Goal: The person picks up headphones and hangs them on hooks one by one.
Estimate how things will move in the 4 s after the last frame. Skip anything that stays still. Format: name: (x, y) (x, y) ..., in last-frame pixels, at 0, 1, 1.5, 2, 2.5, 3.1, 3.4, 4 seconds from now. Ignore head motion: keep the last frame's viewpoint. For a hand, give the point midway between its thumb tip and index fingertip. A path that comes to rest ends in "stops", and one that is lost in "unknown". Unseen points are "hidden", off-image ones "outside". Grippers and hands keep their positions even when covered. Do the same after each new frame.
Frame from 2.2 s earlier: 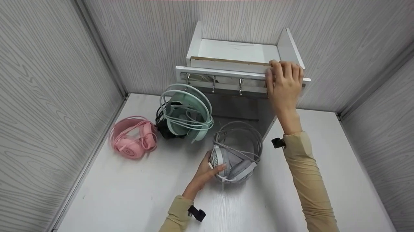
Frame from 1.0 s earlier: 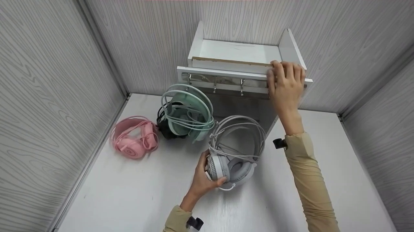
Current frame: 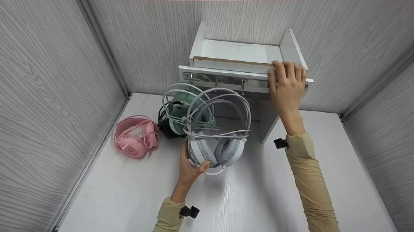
left hand: (196, 143) (200, 137) (203, 138) (199, 137) (191, 134) (175, 136) (159, 134) (117, 130)

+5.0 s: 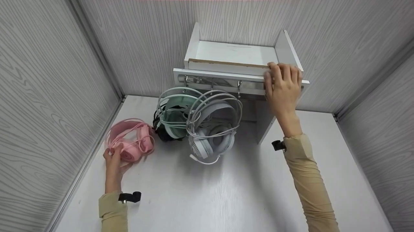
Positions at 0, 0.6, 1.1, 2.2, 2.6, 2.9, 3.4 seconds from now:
pink headphones: (131, 140) (131, 141) (130, 140) (122, 140) (116, 140) (113, 138) (110, 137)
left hand: (111, 144) (120, 139) (121, 141) (113, 145) (108, 147) (104, 149) (101, 149)

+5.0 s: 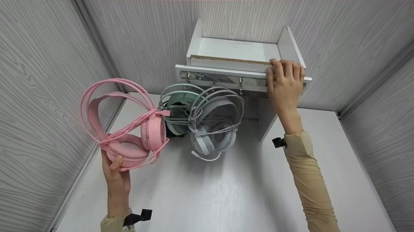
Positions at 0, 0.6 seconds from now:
pink headphones: (125, 127) (146, 125)
left hand: (111, 143) (128, 141)

